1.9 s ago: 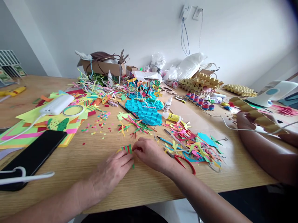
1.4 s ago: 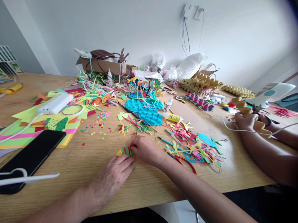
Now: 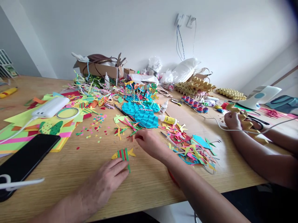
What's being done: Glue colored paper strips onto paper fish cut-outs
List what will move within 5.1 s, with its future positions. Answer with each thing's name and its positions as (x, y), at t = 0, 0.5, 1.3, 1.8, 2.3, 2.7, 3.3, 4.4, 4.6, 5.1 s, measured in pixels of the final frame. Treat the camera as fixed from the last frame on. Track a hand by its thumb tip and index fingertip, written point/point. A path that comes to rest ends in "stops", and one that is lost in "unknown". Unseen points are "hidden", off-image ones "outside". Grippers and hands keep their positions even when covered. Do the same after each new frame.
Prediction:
red-handled scissors: (172, 177) (172, 177) (172, 177) (172, 177) (172, 177) (172, 177) (172, 177) (172, 177) (172, 177) (174, 169)
thin red paper strip: hidden hidden hidden hidden hidden hidden (166, 123) (150, 129) (147, 126) (150, 134)
left hand: (120, 171)/(130, 173) (122, 138)/(124, 140) (114, 126)/(117, 127) (113, 129)/(115, 131) (113, 128)/(116, 130) (111, 126)/(114, 128) (117, 128)/(119, 129) (148, 128)/(145, 131) (146, 126)/(142, 127) (149, 133)/(146, 135)
right hand: (139, 138)/(135, 140) (149, 141)/(148, 145) (159, 147)/(150, 148) (140, 147)/(136, 148) (166, 128)/(164, 128) (162, 127)/(164, 127) (166, 124)/(168, 126) (170, 151)/(168, 152) (179, 164)/(178, 166) (180, 171)/(178, 170)

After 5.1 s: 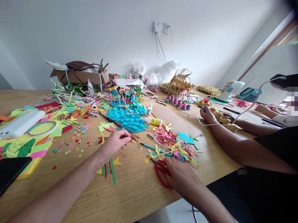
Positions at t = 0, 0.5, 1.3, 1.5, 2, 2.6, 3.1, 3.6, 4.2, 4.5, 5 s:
red-handled scissors: (161, 171) (170, 172) (156, 167) (155, 166) (155, 166) (154, 166) (154, 166) (156, 166) (160, 169) (160, 170) (165, 166)
thin red paper strip: (134, 139) (137, 141) (140, 143) (141, 144) (141, 145) (141, 146) (141, 149) (146, 148) (149, 146) (150, 146) (151, 149)
left hand: (133, 138)/(130, 141) (136, 141)/(133, 144) (141, 144)/(139, 146) (142, 145)/(139, 148) (142, 147)/(139, 149) (142, 149)/(139, 150) (142, 150)/(140, 151) (146, 148)/(144, 150) (151, 142)/(148, 146) (152, 144)/(148, 148) (151, 149)/(151, 149)
right hand: (167, 172)/(165, 171) (163, 168)/(164, 171) (150, 160)/(154, 167) (148, 160)/(153, 166) (149, 160)/(154, 167) (150, 161)/(155, 168) (151, 163)/(156, 168) (154, 163)/(157, 168) (161, 165)/(163, 169) (160, 161)/(160, 164) (151, 151)/(152, 156)

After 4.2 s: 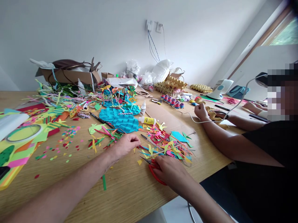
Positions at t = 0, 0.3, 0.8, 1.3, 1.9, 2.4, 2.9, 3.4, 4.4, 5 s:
thin red paper strip: (141, 147) (141, 147) (143, 149) (146, 147) (140, 149) (122, 157) (110, 165) (106, 162) stops
left hand: (143, 143)/(140, 146) (143, 144)/(140, 148) (143, 150)/(144, 150) (145, 150)/(145, 148) (136, 148)/(134, 151) (121, 156)/(116, 159) (108, 164)/(106, 166) (104, 164)/(101, 168) (105, 161)/(105, 166) (105, 161)/(104, 165)
right hand: (154, 166)/(156, 170) (153, 161)/(153, 165) (143, 152)/(144, 157) (150, 148)/(150, 152) (145, 151)/(145, 156) (130, 158)/(124, 156) (112, 167)/(112, 169) (114, 166)/(108, 165) (107, 170)/(107, 172) (107, 170)/(106, 172)

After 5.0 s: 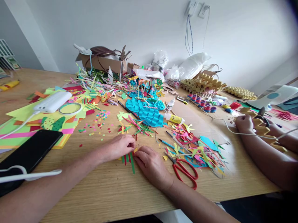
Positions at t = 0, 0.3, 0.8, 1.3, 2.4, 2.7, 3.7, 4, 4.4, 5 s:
left hand: (132, 148)/(131, 152) (132, 147)/(132, 151) (132, 147)/(132, 151) (131, 148)/(132, 151) (130, 141)/(135, 146) (124, 162)/(133, 163) (124, 164)/(133, 160) (124, 165)/(133, 160) (125, 165)/(133, 162) (126, 166)/(132, 164)
right hand: (135, 156)/(133, 158) (135, 157)/(133, 159) (134, 157)/(132, 159) (135, 157)/(132, 159) (139, 156)/(136, 163) (141, 153)/(136, 156) (136, 151)/(132, 153) (136, 150)/(132, 153) (135, 152)/(132, 156) (138, 150)/(133, 153)

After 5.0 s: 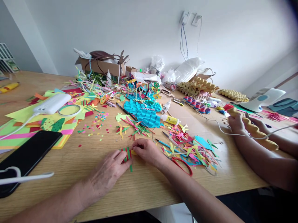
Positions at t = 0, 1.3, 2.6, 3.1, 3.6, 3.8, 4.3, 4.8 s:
left hand: (124, 165)/(130, 163) (124, 165)/(130, 163) (110, 159)/(113, 152) (116, 161)/(114, 153) (117, 161)/(119, 155) (117, 159)/(119, 154) (118, 151)/(120, 148) (122, 151)/(125, 146)
right hand: (136, 150)/(131, 152) (135, 151)/(129, 154) (139, 145)/(135, 146) (137, 146)/(132, 148) (128, 154)/(127, 152) (125, 155)/(125, 151) (135, 144)/(132, 145) (136, 143)/(132, 145)

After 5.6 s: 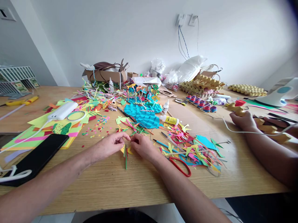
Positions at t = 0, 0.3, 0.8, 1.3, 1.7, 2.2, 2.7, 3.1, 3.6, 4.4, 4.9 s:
yellow striped paper fish: (126, 149) (125, 144) (123, 141) (125, 141) (126, 143) stops
thin red paper strip: (129, 148) (129, 146) (128, 143) (131, 141) hidden hidden hidden hidden hidden hidden hidden
left hand: (127, 145)/(130, 142) (122, 139)/(126, 134) (116, 138)/(119, 131) (117, 140)/(120, 132) (125, 139)/(127, 135) (125, 140)/(125, 142) (125, 139)/(125, 140) (125, 136)/(125, 137) (125, 138)/(123, 139) (122, 132)/(124, 138) (125, 136)/(124, 140)
right hand: (134, 143)/(130, 144) (133, 134)/(129, 142) (129, 142)/(128, 142) (130, 140)/(130, 139) (129, 143)/(129, 142) stops

